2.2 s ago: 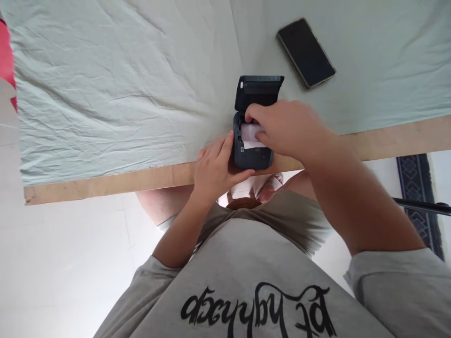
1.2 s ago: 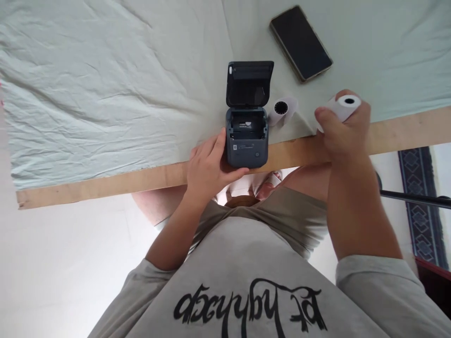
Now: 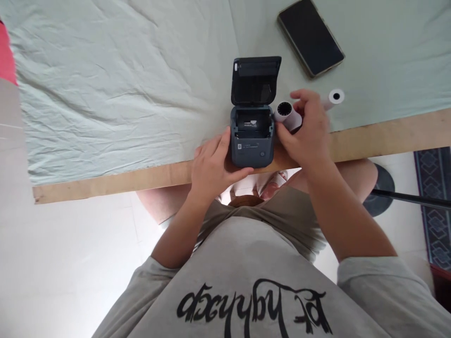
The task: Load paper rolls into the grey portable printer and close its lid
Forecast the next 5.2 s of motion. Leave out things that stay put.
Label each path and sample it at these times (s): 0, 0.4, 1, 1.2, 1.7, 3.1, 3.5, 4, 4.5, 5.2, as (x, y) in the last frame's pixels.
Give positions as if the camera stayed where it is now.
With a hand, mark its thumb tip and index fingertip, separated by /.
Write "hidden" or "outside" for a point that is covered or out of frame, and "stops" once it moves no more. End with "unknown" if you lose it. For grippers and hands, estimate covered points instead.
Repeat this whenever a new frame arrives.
white paper roll with wide core: (287, 115) (285, 117) (288, 119) (283, 118) (287, 120) (253, 134) (253, 138) (254, 139) (253, 140) (254, 147)
left hand: (255, 169)/(230, 128) (255, 170)/(230, 128) (256, 169)/(230, 128) (255, 169)/(231, 128) (256, 169)/(230, 128) (245, 152)/(232, 129) (247, 150)/(232, 129) (246, 152)/(232, 129) (247, 152)/(231, 129) (251, 160)/(242, 130)
right hand: (279, 126)/(285, 102) (281, 131)/(287, 106) (278, 130)/(285, 110) (279, 128)/(287, 106) (283, 126)/(282, 112) (258, 150)/(256, 154) (267, 152)/(267, 140) (296, 111)/(298, 84) unknown

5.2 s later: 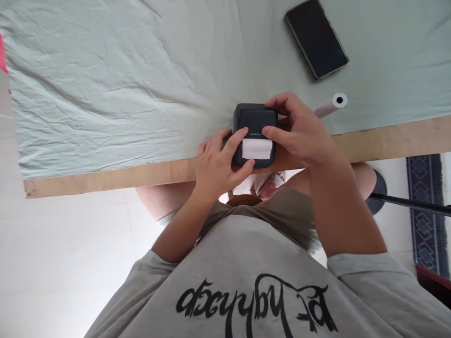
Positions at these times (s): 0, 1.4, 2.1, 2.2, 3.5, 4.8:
white paper roll with wide core: (257, 148) (257, 148) (257, 148) (257, 148) (305, 107) (288, 113)
left hand: (253, 160)/(245, 129) (255, 172)/(233, 126) (256, 160)/(233, 125) (253, 156)/(233, 125) (256, 161)/(232, 126) (257, 161)/(231, 126)
right hand: (262, 133)/(262, 110) (272, 131)/(271, 103) (268, 135)/(270, 104) (269, 134)/(270, 106) (314, 100)/(300, 97) (287, 131)/(293, 100)

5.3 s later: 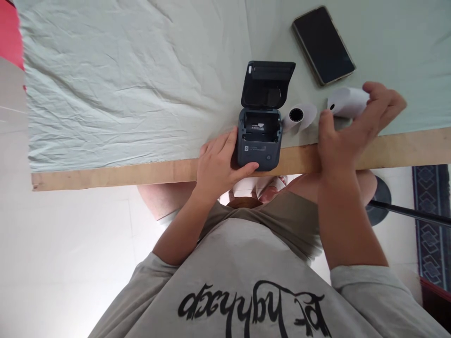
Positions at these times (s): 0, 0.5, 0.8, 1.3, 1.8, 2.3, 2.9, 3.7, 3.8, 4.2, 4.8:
white paper roll with narrow core: (347, 103) (346, 103) (339, 110) (338, 116) (333, 120) (333, 132) (333, 120) (348, 106) (323, 108) (263, 119) (258, 134)
right hand: (316, 120)/(348, 91) (341, 126)/(346, 102) (334, 127)/(334, 104) (321, 132)/(342, 101) (326, 134)/(331, 107) (323, 135)/(330, 121) (330, 132)/(337, 118) (333, 122)/(357, 121) (313, 125)/(331, 120) (267, 125)/(264, 121) (266, 139)/(267, 145)

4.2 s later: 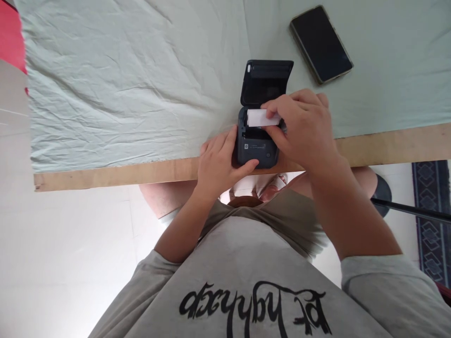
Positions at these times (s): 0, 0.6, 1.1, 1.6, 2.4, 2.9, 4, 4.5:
white paper roll with narrow core: (262, 117) (257, 132) (260, 139) (259, 148) stops
left hand: (258, 159)/(236, 126) (255, 157)/(237, 127) (252, 152)/(237, 127) (253, 153)/(237, 127) (257, 163)/(249, 131) (260, 167)/(239, 124) stops
right hand: (267, 123)/(264, 119) (266, 137)/(267, 143) (281, 129)/(277, 120) (296, 110)/(299, 100) (268, 130)/(286, 150) (273, 131)/(286, 151) (274, 121)/(289, 148) (275, 125)/(286, 150)

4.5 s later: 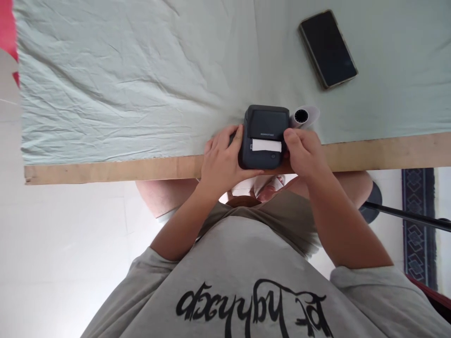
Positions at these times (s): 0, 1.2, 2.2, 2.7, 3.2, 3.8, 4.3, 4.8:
white paper roll with narrow core: (266, 146) (266, 133) (368, 117) (349, 117) (355, 116) stops
white paper roll with wide core: (301, 117) (301, 117) (301, 117) (301, 117) (302, 116) (304, 119) (313, 115) (271, 118)
left hand: (266, 170)/(243, 126) (258, 156)/(242, 124) (260, 160)/(242, 126) stops
right hand: (283, 126)/(291, 151) (274, 124)/(266, 120) (340, 118)/(356, 117) (337, 122)/(366, 95) (289, 129)/(296, 102) (297, 132)/(308, 107) (320, 121)/(322, 108) (273, 125)/(276, 125)

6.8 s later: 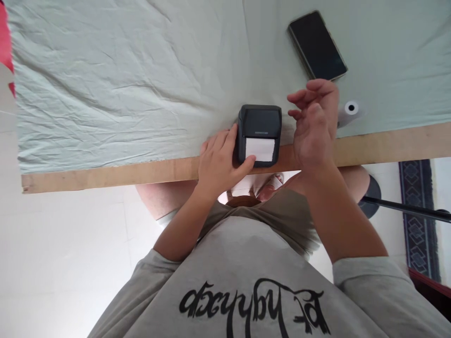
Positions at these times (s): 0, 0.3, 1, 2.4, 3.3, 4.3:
white paper roll with wide core: (260, 148) (259, 147) (259, 147) (259, 147) (259, 147) (260, 136)
left hand: (253, 155)/(236, 127) (256, 154)/(239, 123) (256, 158)/(249, 128) (263, 169)/(238, 126) (259, 157)/(238, 127) (255, 157)/(237, 126)
right hand: (309, 107)/(305, 88) (265, 126)/(268, 108) (264, 130)/(261, 111) (274, 125)/(276, 106) (266, 138)/(277, 108) (266, 130)/(254, 119)

